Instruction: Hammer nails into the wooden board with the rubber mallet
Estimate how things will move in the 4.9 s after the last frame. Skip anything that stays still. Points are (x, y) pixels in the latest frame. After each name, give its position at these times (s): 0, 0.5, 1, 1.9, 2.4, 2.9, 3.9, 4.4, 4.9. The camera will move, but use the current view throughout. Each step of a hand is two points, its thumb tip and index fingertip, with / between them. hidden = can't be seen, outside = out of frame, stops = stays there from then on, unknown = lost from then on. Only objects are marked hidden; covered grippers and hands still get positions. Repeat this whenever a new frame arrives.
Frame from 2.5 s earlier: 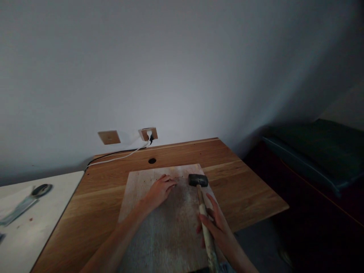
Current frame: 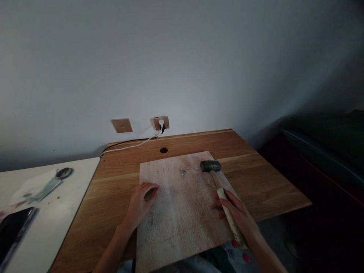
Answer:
rubber mallet with wooden handle: (221, 195) (221, 194) (221, 194) (221, 194) (221, 194) (197, 198) (175, 208) (216, 196) (217, 196)
left hand: (156, 191)/(158, 189) (155, 190)/(158, 189) (155, 191)/(159, 190) (154, 189)/(159, 188) (156, 191)/(160, 189) (155, 191)/(158, 183) (154, 191)/(151, 191) (162, 181)/(166, 177) (174, 173)/(182, 172)
right hand: (219, 196)/(216, 191) (218, 197)/(214, 193) (219, 197)/(215, 193) (218, 197)/(215, 193) (218, 196)/(215, 190) (194, 212)/(194, 198) (178, 219)/(179, 207) (216, 205)/(215, 196) unknown

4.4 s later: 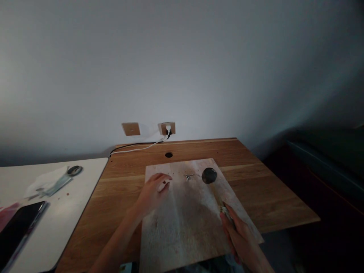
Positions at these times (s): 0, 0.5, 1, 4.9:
left hand: (167, 185)/(172, 181) (179, 178)/(187, 177) (168, 190)/(172, 190) (174, 191)/(178, 190)

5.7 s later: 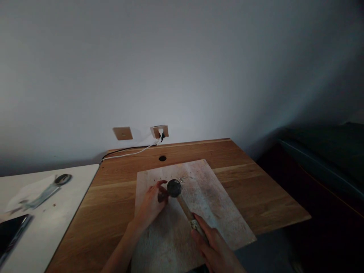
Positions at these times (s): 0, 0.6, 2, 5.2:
rubber mallet with wooden handle: (190, 216) (203, 211) (215, 209) (219, 211)
left hand: (164, 198)/(168, 185) (165, 198)/(168, 184) (173, 194)/(177, 194) (179, 191)/(185, 191)
right hand: (194, 229)/(193, 216) (206, 225)/(204, 212) (215, 215)/(211, 208) (219, 218)/(215, 211)

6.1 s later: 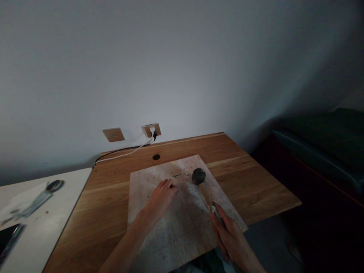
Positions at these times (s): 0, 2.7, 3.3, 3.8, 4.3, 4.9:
rubber mallet with wooden handle: (212, 206) hidden hidden (201, 200) (201, 200) (198, 207)
left hand: (171, 191)/(178, 196) (160, 187)/(157, 178) (161, 179)/(165, 182) (167, 185)/(172, 187) (168, 187)/(174, 190) (170, 188)/(175, 180)

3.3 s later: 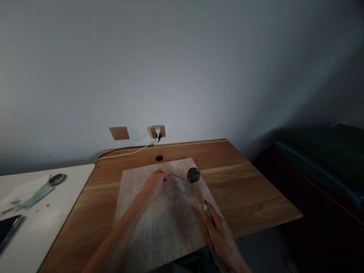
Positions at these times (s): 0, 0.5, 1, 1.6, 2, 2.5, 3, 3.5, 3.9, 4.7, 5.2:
rubber mallet with wooden handle: hidden (203, 204) (203, 204) (200, 211) (198, 211) (204, 207) (208, 209) (208, 209) (209, 209) stops
left hand: (164, 181)/(168, 183) (171, 187)/(174, 189) (171, 189)/(176, 193) (172, 190)/(178, 183) (171, 190)/(176, 179) (172, 190)/(175, 175) (167, 176)/(172, 174) (179, 187)/(184, 186) (179, 188)/(184, 188) (180, 189)/(183, 176) (181, 185)/(183, 177)

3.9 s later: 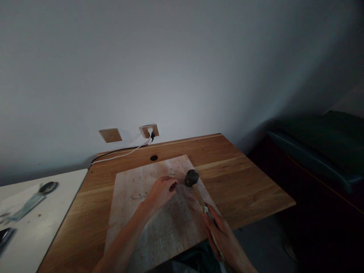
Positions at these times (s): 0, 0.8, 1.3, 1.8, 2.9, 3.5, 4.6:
rubber mallet with wooden handle: (204, 206) (203, 204) (206, 204) (209, 206) (207, 207) (210, 202) (193, 189)
left hand: (173, 187)/(178, 186) (175, 187)/(178, 175) (175, 184)/(178, 175) (172, 177)/(178, 175) (182, 185)/(187, 180) (183, 186)/(185, 173) (110, 227)/(110, 215)
right hand: (202, 212)/(198, 206) (202, 215)/(198, 204) (206, 213)/(203, 203) (209, 213)/(206, 207) (208, 214)/(204, 205) (210, 210)/(205, 206) (196, 202)/(194, 189)

